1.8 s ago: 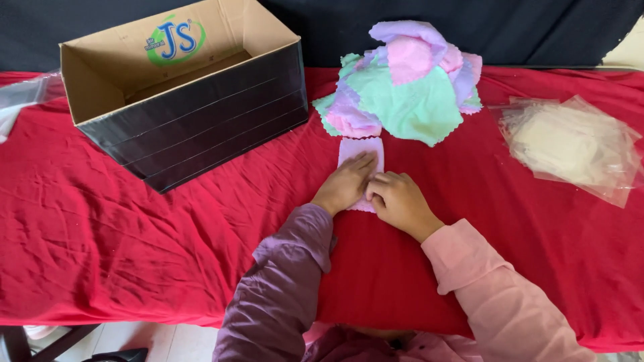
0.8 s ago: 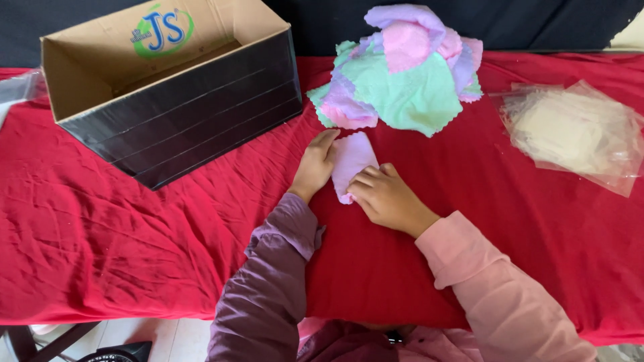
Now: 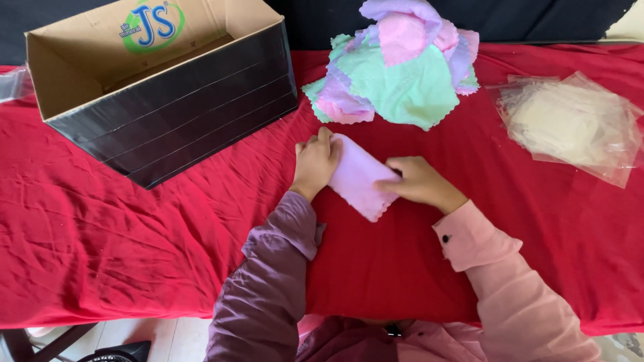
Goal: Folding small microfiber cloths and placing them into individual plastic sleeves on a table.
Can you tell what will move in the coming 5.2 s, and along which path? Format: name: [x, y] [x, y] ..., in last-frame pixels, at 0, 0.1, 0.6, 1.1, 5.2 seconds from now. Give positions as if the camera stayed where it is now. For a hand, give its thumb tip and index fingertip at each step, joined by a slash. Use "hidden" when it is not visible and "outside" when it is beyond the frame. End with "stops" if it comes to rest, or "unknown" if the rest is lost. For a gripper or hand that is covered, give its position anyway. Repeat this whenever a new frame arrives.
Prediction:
small lavender microfiber cloth: [361, 176] [367, 168] [372, 156] stops
left hand: [340, 142]/[331, 140] [337, 136]/[329, 135] [344, 147]/[341, 129] [366, 166]/[367, 144] [386, 170]/[385, 147]
right hand: [376, 187]/[390, 181] [383, 169]/[393, 163] [404, 141]/[403, 120] [367, 166]/[371, 144] [439, 112]/[440, 74]

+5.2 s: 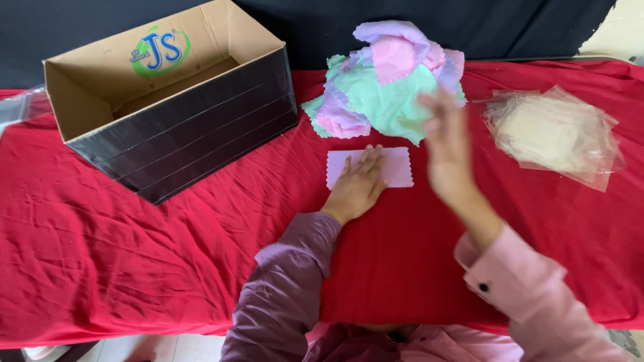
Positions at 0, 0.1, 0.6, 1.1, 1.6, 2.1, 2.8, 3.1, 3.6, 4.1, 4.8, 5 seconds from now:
left hand: [386, 182]/[384, 159] [393, 187]/[391, 165] [378, 185]/[369, 161] [348, 166]/[327, 152] [345, 168]/[324, 164] [342, 166]/[328, 155] [352, 150]/[351, 138] [357, 158]/[360, 138] [374, 188]/[378, 151] [375, 188]/[378, 159] [374, 188]/[386, 166] [339, 176]/[341, 155]
right hand: [437, 126]/[436, 91] [398, 144]/[404, 117] [371, 175]/[379, 150] [394, 170]/[401, 150] [397, 173]/[410, 150] [355, 189]/[364, 134] [355, 164]/[365, 134] [373, 145]/[379, 137] [375, 142]/[380, 137] [392, 156]/[399, 135] [382, 144]/[382, 125] [351, 167]/[348, 145]

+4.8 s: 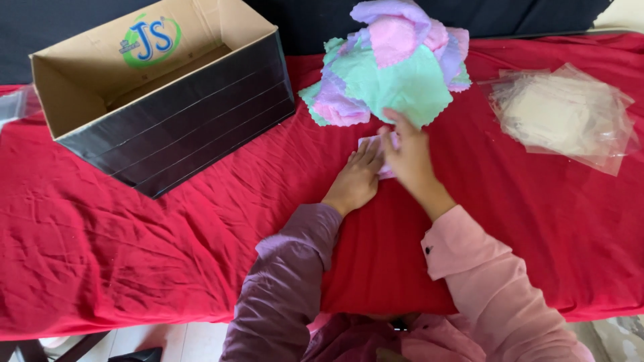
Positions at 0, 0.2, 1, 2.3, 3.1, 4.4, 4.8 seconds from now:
small lavender microfiber cloth: [381, 156] [383, 156] [379, 158] [372, 151] [363, 163] stops
left hand: [376, 177]/[388, 154] [339, 165]/[341, 143] [375, 185]/[378, 152] [361, 144]/[352, 129] [354, 148]/[340, 140] [354, 159]/[352, 143] [351, 160]/[346, 148]
right hand: [382, 131]/[382, 111] [351, 155]/[348, 133] [363, 153]/[377, 134] [371, 145]/[383, 135] [387, 141]/[388, 141] [376, 141]/[374, 135] [376, 158]/[375, 140]

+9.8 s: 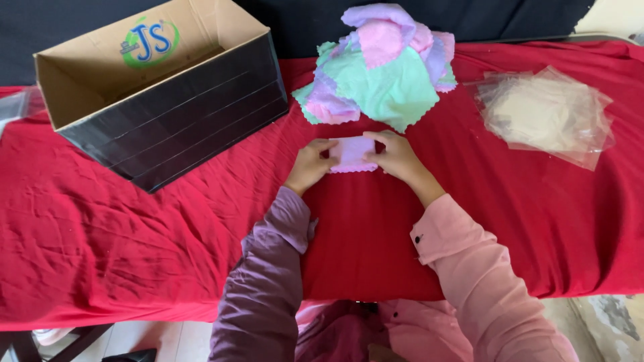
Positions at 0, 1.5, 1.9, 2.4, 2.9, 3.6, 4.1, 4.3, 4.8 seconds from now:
left hand: [337, 162]/[336, 143] [343, 146]/[341, 146] stops
right hand: [365, 159]/[365, 137] [470, 115]/[493, 105] [467, 123]/[484, 118] [465, 127]/[482, 121] stops

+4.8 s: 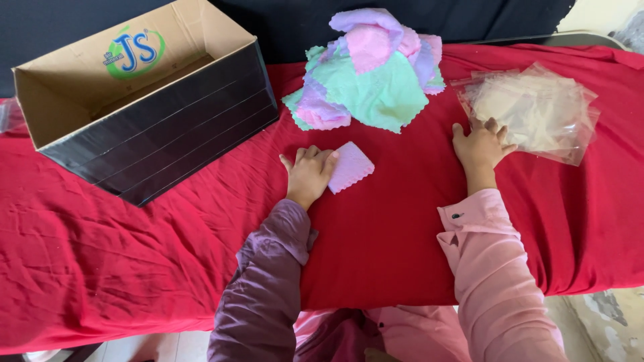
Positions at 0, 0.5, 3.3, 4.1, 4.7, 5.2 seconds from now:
clear plastic sleeve: hidden hidden [473, 129] [447, 116] [356, 150] [318, 109]
left hand: [335, 154]/[334, 154] [334, 154]/[332, 151] [337, 155]/[336, 150] [336, 152]/[335, 147] [341, 154]/[336, 130] [330, 137]/[316, 114]
right hand: [455, 126]/[472, 119] [488, 92]/[509, 76] unknown

